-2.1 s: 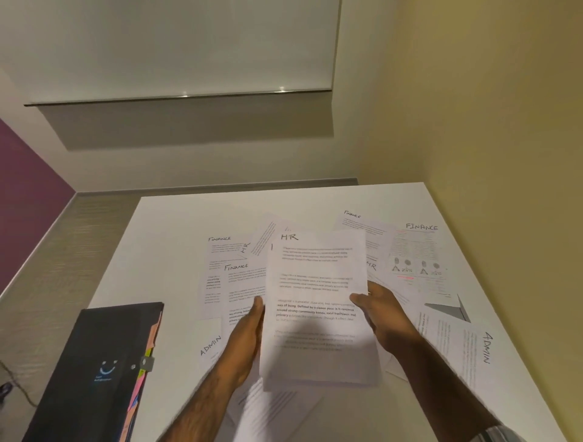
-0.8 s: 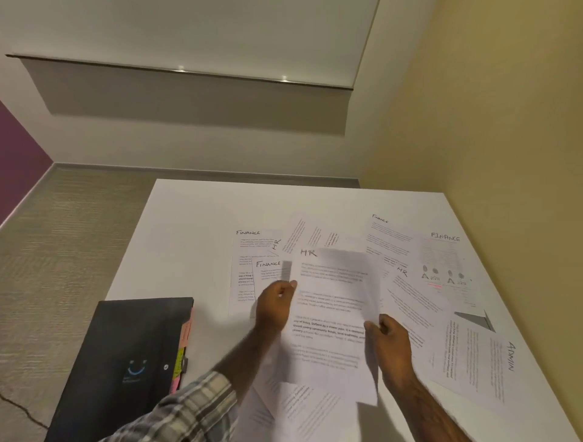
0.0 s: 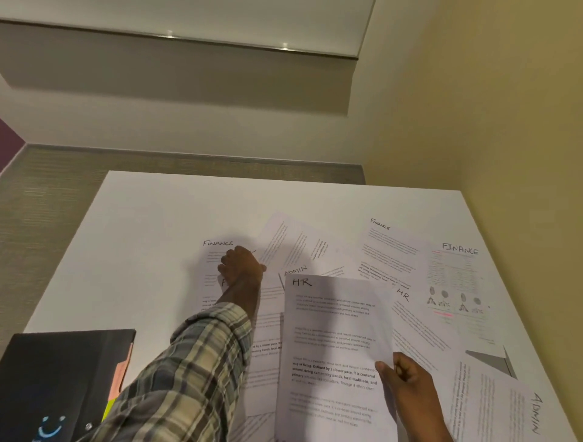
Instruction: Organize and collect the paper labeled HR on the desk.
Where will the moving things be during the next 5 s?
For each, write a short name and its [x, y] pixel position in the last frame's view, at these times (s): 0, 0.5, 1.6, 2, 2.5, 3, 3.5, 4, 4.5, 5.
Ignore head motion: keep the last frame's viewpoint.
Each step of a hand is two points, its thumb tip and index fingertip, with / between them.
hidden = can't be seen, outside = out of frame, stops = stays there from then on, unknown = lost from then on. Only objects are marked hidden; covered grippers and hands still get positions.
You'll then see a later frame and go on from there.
stack of white papers labeled HR: [337, 360] [341, 362] [213, 415] [200, 382] [227, 396] [242, 434] [262, 410] [307, 385] [335, 371] [342, 375]
white sheet labeled HR: [296, 246] [295, 234] [212, 404] hidden hidden hidden hidden hidden hidden hidden
white sheet labeled HR: [421, 335] [421, 335] [421, 335] [421, 335] [421, 335] [421, 335] [421, 335] [421, 335] [412, 360] [544, 375]
left hand: [265, 268]/[239, 258] [260, 232]/[259, 228] [117, 308]/[159, 312] [142, 402]/[153, 370] [173, 428]/[175, 386] outside/[205, 409] [228, 398]/[230, 393] [281, 365]/[273, 372] [312, 361]/[309, 356] [322, 358]/[316, 348]
right hand: [379, 369]/[374, 367] [382, 371]/[378, 374] [284, 369]/[278, 354] [271, 411]/[263, 387] [272, 423]/[270, 406] [292, 440]/[291, 418] [374, 422]/[366, 417] [446, 348]/[468, 346] [459, 340]/[465, 338] outside

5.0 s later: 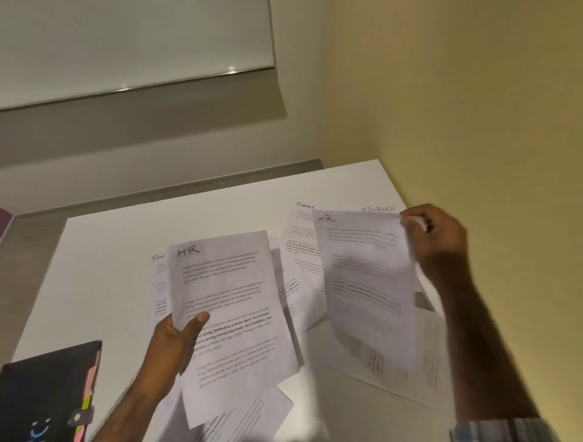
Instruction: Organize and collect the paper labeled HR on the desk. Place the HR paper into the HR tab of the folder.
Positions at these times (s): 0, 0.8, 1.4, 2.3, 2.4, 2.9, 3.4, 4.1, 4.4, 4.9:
stack of white papers labeled HR: [232, 324] [168, 410] [150, 383] [216, 373] [222, 374] [221, 379] [162, 375] [104, 420] outside outside
white sheet labeled HR: [369, 283] [185, 416] hidden hidden hidden hidden hidden hidden hidden hidden
left hand: [209, 313]/[209, 308] [125, 385]/[151, 360] [96, 388]/[107, 370] [181, 387]/[174, 377] [183, 388]/[177, 375] [180, 398]/[179, 387] [111, 379]/[126, 362] outside outside/[45, 435] outside/[56, 432]
right hand: [407, 220]/[400, 220] [238, 280]/[229, 284] [195, 392]/[198, 367] [262, 390]/[255, 357] [264, 390]/[259, 358] [269, 386]/[261, 359] [216, 376]/[211, 378] [140, 434]/outside outside outside

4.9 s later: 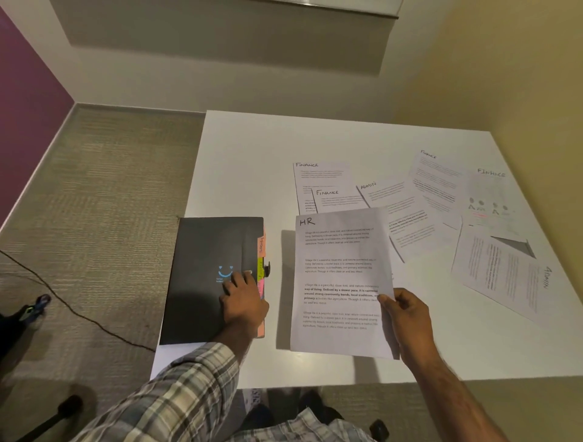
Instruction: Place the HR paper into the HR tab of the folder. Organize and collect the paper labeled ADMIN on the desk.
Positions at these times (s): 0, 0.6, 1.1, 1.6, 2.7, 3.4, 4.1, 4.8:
stack of white papers labeled HR: [343, 281] [345, 293] [340, 275] [281, 264] [262, 263] [257, 286] hidden hidden
black expanding folder with colored tabs: [214, 278] [213, 277] [219, 277] [214, 275] [218, 277] [223, 274] [237, 270] [237, 270]
left hand: [262, 301]/[245, 275] [259, 283]/[249, 259] [243, 281]/[246, 281] [239, 276]/[240, 270] [245, 270]/[242, 265] [255, 274]/[251, 272] [303, 256]/[293, 244] [461, 278]/[438, 253]
right hand: [383, 296]/[378, 298] [386, 307]/[382, 309] [376, 295]/[372, 295] [316, 272]/[309, 277] [280, 267]/[278, 270] [255, 276]/[259, 278] [351, 287]/[357, 281] [489, 274]/[500, 264]

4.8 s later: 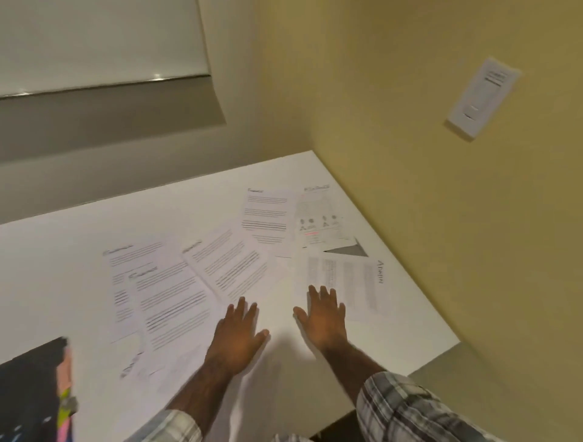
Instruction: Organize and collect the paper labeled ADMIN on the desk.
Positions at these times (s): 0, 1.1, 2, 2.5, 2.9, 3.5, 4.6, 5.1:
white sheet labeled ADMIN: [344, 283] [339, 281] [335, 256] [297, 269] [323, 273] [316, 269] [286, 280] [286, 283]
white sheet labeled ADMIN: [169, 378] [169, 378] [169, 378] [169, 378] [169, 378] [169, 378] [169, 378] [207, 369]
left hand: [268, 325]/[252, 301] [335, 330]/[322, 325] [303, 256]/[304, 252] [234, 279]/[241, 279] [223, 272]/[192, 280] [208, 269]/[214, 272] [223, 303]/[228, 306] [189, 373]/[136, 392]
right hand: [297, 306]/[313, 286] [374, 276]/[376, 280] [364, 222]/[358, 218] [325, 254]/[319, 253] [341, 254]/[341, 257] [337, 248]/[336, 253] [304, 263]/[301, 265] [305, 264]/[299, 263]

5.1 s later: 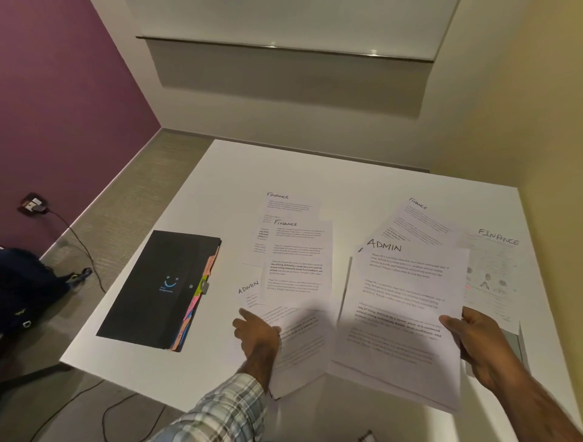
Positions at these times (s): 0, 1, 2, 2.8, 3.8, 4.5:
white sheet labeled ADMIN: [403, 319] [386, 299] [369, 318] [376, 312] [391, 301] [411, 319]
white sheet labeled ADMIN: [291, 337] [198, 280] [357, 300] hidden hidden hidden
white sheet labeled ADMIN: [274, 361] [274, 361] [274, 361] [272, 347] [226, 325] [306, 327]
left hand: [278, 329]/[240, 313] [157, 277]/[165, 281] [329, 271]/[332, 269] [254, 354]/[223, 351] [181, 285]/[186, 281] [329, 267]/[327, 254]
right hand: [443, 320]/[436, 315] [420, 306]/[415, 295] [423, 297]/[407, 291] [418, 310]/[410, 301] [432, 304]/[424, 295] [452, 326]/[446, 311]

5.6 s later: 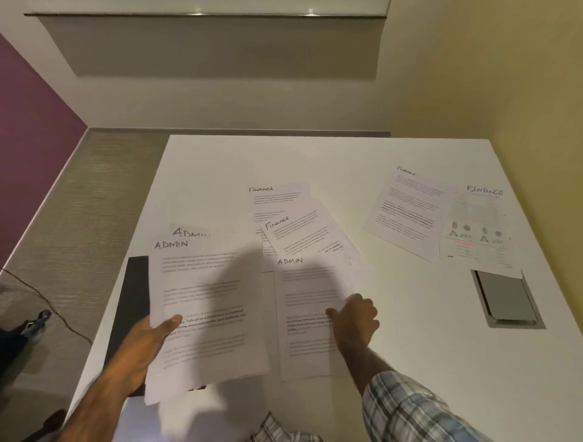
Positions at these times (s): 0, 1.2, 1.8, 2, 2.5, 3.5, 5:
white sheet labeled ADMIN: [208, 314] [283, 283] [322, 273] [310, 304] [305, 358] [308, 288] [312, 305]
white sheet labeled ADMIN: [314, 314] [293, 279] hidden hidden hidden hidden hidden
left hand: [180, 318]/[184, 312] [239, 258]/[258, 258] [279, 288]/[281, 277] [281, 300]/[281, 282] [284, 304]/[287, 310] [276, 287]/[275, 274] [279, 317]/[280, 310]
right hand: [328, 308]/[351, 304] [341, 272]/[351, 258] [347, 289]/[354, 271] [348, 309]/[351, 290] [346, 315]/[350, 326] [335, 302]/[333, 282] [344, 324]/[340, 309]

